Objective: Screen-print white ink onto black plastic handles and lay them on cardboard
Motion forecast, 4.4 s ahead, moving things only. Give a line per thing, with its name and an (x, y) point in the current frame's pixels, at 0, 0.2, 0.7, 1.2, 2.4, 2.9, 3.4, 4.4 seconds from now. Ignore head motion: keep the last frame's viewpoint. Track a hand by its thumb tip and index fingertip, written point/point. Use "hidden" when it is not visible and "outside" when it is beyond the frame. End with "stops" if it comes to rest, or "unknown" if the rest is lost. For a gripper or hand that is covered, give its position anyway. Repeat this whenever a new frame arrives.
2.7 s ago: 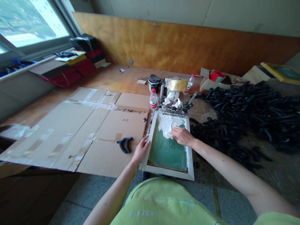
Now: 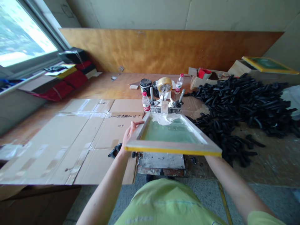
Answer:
screen printing frame: (169, 133) (166, 143) (165, 142) (166, 143) (171, 115) (171, 115) (168, 134) (165, 143)
small ink squeegee: (165, 108) (165, 108) (166, 132) (164, 126) (165, 105) (165, 105) (165, 105) (166, 133)
black plastic handle: hidden hidden hidden hidden (110, 164) (111, 157) stops
black plastic handle: hidden hidden hidden hidden (191, 128) (166, 131) hidden hidden
left hand: (134, 123)/(144, 124) (145, 141)/(144, 136) (146, 143)/(144, 138) (146, 142)/(144, 137) (112, 163)/(118, 166) (122, 138)/(123, 143) (136, 123)/(143, 124) (145, 142)/(144, 138)
right hand: (185, 125)/(182, 125) (178, 115)/(177, 109) (170, 133)/(167, 135) (165, 128)/(162, 126) (193, 130)/(192, 127) (171, 133)/(166, 131) unknown

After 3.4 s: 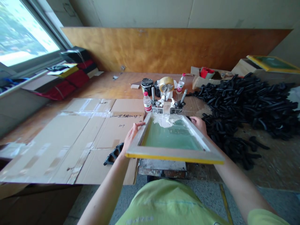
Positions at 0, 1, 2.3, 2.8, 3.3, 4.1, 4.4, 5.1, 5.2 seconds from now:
screen printing frame: (170, 136) (167, 144) (174, 117) (174, 117) (176, 116) (176, 115) (170, 139) (166, 144) (166, 144)
small ink squeegee: (166, 108) (167, 135) (169, 104) (169, 104) (169, 104) (169, 104) (169, 104) (166, 135) (167, 134)
black plastic handle: hidden hidden (188, 130) (195, 129) (168, 134) (166, 133) hidden hidden hidden
left hand: (137, 125)/(144, 125) (146, 143)/(145, 139) (115, 163)/(121, 164) (110, 162)/(112, 170) (135, 114)/(138, 116) (138, 108)/(142, 116) (139, 129)/(144, 131) (147, 143)/(146, 140) (147, 143)/(146, 140)

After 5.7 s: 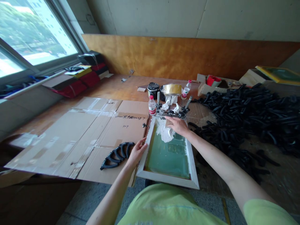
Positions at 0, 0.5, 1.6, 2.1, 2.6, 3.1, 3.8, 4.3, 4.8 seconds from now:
screen printing frame: (169, 151) (178, 123) (149, 112) stops
small ink squeegee: (168, 122) (170, 109) stops
black plastic handle: (123, 151) (123, 151) (114, 152) (116, 153) (117, 153) (124, 147) (121, 140) (125, 104) (124, 101)
black plastic handle: (118, 154) (118, 154) (118, 154) (115, 156) (113, 156) (119, 151) (116, 141) (120, 103) (121, 100)
black plastic handle: (113, 159) (113, 159) (113, 159) (111, 159) (108, 158) (111, 153) (109, 143) (116, 103) (117, 99)
black plastic handle: (107, 166) (107, 166) (107, 166) (106, 163) (102, 160) (105, 156) (102, 146) (111, 103) (112, 99)
black plastic handle: hidden (171, 137) (105, 177) (101, 166) (96, 165) (97, 164) (96, 152) (107, 104) (108, 101)
left hand: (148, 144)/(146, 139) (144, 114)/(147, 114) (102, 173)/(109, 180) (104, 164)/(108, 171) (106, 166)/(107, 164) (113, 161)/(111, 157) (112, 151)/(114, 147) (115, 107)/(117, 106) (115, 105)/(116, 101)
right hand: (169, 126)/(165, 118) (180, 135)/(179, 132) (118, 155)/(121, 153) (123, 152)/(124, 151) (123, 153)/(124, 153) (122, 154)/(122, 152) (116, 149)/(114, 149) (117, 108)/(117, 107) (117, 108)/(117, 104)

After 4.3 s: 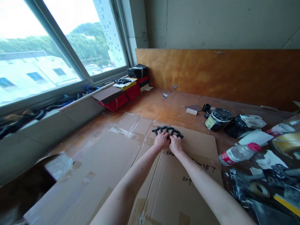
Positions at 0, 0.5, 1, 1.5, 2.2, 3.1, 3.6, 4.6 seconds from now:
screen printing frame: (290, 203) (290, 203) (290, 203) (290, 203) (290, 203) outside outside outside
left hand: (169, 139)/(169, 136) (167, 135)/(168, 128) (172, 193)/(167, 178) outside outside unknown
right hand: (171, 140)/(169, 137) (171, 140)/(169, 133) outside outside outside outside outside outside

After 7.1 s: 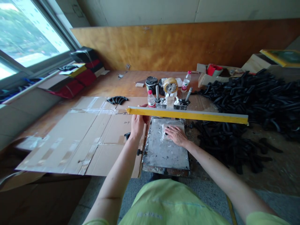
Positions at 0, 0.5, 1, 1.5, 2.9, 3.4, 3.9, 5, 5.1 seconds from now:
screen printing frame: (180, 114) (172, 141) (170, 143) (170, 144) (175, 117) (175, 117) (174, 136) (170, 143) (171, 144)
small ink squeegee: (170, 103) (170, 103) (168, 122) (170, 133) (170, 103) (170, 103) (170, 103) (170, 128) (168, 114)
black plastic handle: (168, 131) hidden hidden hidden (123, 140) (126, 140) stops
left hand: (141, 108)/(148, 112) (145, 129)/(149, 130) (151, 139)/(149, 135) (151, 139)/(149, 135) (124, 140)/(127, 147) (132, 124)/(134, 129) (144, 125)/(149, 126) (151, 139)/(149, 135) (149, 136)/(148, 132)
right hand: (167, 137)/(163, 132) (193, 122)/(192, 120) (171, 125)/(169, 124) (173, 134)/(169, 135) (204, 128)/(207, 125) (183, 132)/(180, 129) (191, 123)/(187, 121) (171, 131)/(168, 130) (170, 117)/(167, 110)

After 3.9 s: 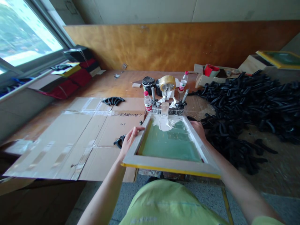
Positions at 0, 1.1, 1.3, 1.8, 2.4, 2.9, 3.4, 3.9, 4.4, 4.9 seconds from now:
screen printing frame: (169, 141) (166, 146) (166, 148) (175, 120) (170, 118) (170, 118) (168, 144) (166, 145) (166, 146) (172, 126)
small ink squeegee: (165, 109) (165, 133) (163, 118) (166, 108) (166, 108) (166, 108) (166, 108) (163, 130) (165, 138) (165, 108)
black plastic handle: hidden hidden hidden (167, 135) (112, 153) stops
black plastic handle: hidden hidden hidden hidden (203, 135) (170, 134) hidden hidden hidden (165, 137)
left hand: (138, 129)/(143, 130) (146, 142)/(145, 138) (144, 140)/(144, 135) (140, 119)/(145, 118) (114, 150)/(119, 155) (128, 126)/(130, 130) (139, 132)/(144, 132) (146, 144)/(145, 139) (146, 145)/(145, 139) (134, 117)/(140, 114)
right hand: (188, 125)/(183, 123) (167, 134)/(164, 133) (166, 119)/(163, 112) (174, 134)/(174, 131) (202, 132)/(206, 136) (175, 134)/(171, 133) (189, 124)/(185, 120) (170, 130)/(166, 131) (170, 136)/(166, 136) (188, 112)/(187, 110)

